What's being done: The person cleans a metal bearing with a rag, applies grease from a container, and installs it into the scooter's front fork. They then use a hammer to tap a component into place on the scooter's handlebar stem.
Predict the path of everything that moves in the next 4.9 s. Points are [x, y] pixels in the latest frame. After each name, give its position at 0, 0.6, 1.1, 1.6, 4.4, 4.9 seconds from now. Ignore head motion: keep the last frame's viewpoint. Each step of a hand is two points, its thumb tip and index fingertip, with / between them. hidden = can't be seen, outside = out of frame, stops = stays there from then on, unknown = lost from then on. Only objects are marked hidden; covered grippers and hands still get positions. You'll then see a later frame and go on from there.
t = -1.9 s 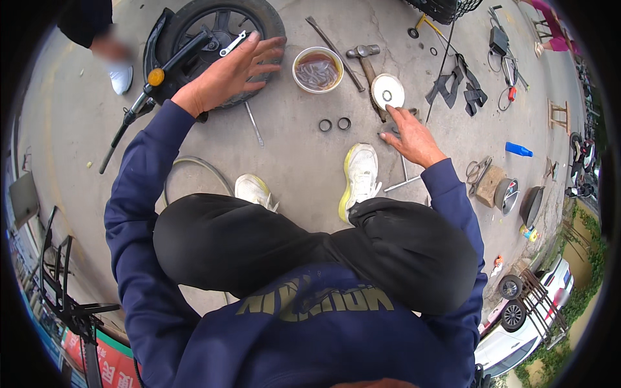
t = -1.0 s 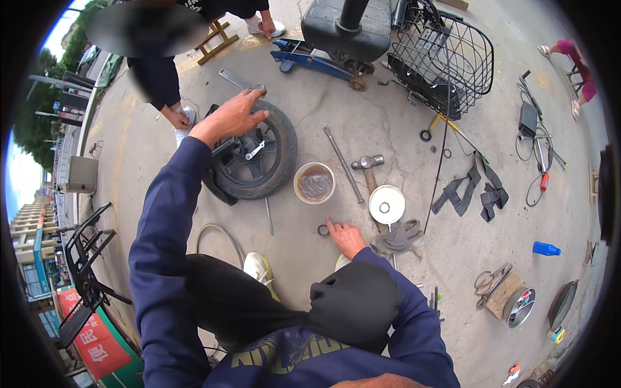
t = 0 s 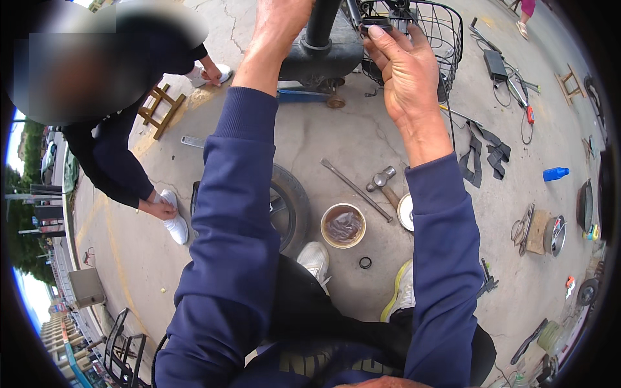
black metal bearing ring: [376, 26] [413, 86] [420, 81] [402, 60] hidden hidden
left hand: outside [355, 27]/outside [373, 35]/outside outside unknown
right hand: [375, 31]/[402, 24] [417, 94]/[443, 93] [421, 87]/[439, 86] [399, 66]/[418, 66] [416, 212]/[448, 200] [393, 213]/[397, 200]

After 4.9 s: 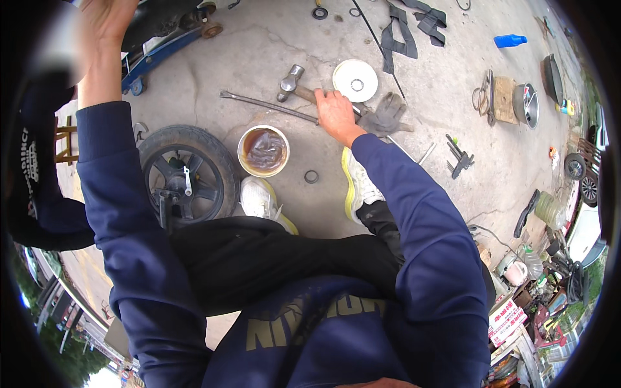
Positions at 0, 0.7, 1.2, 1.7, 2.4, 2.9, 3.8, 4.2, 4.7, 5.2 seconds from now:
ball-peen hammer with wooden handle: [312, 96] [293, 19] outside outside outside outside outside outside outside outside
right hand: [324, 112]/[323, 97] [317, 39]/[319, 10] outside outside outside outside outside outside outside outside

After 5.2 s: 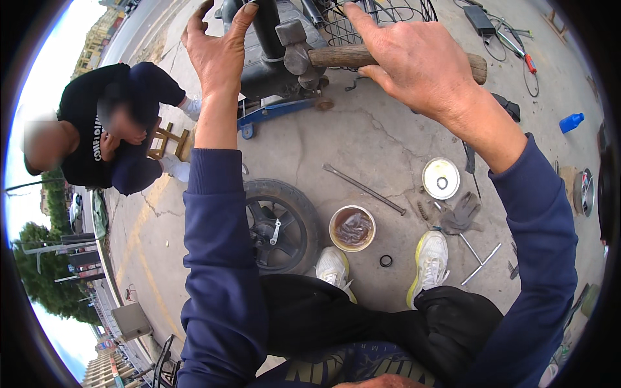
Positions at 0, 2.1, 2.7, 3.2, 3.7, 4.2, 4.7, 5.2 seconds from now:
ball-peen hammer with wooden handle: [353, 56] [489, 150] [507, 233] [501, 231] [516, 247] [534, 253] [561, 177] hidden
black metal bearing ring: [385, 261] [385, 261] hidden hidden hidden outside outside outside
left hand: [253, 6]/[213, 5] [298, 52]/[275, 37] [381, 261]/[389, 255] [388, 271]/[389, 266] unknown
right hand: [376, 66]/[372, 10] [502, 169]/[510, 119] [506, 249]/[515, 231] [501, 245]/[510, 228] [504, 249]/[517, 239] [530, 261]/[543, 256] [560, 191]/[562, 189] unknown

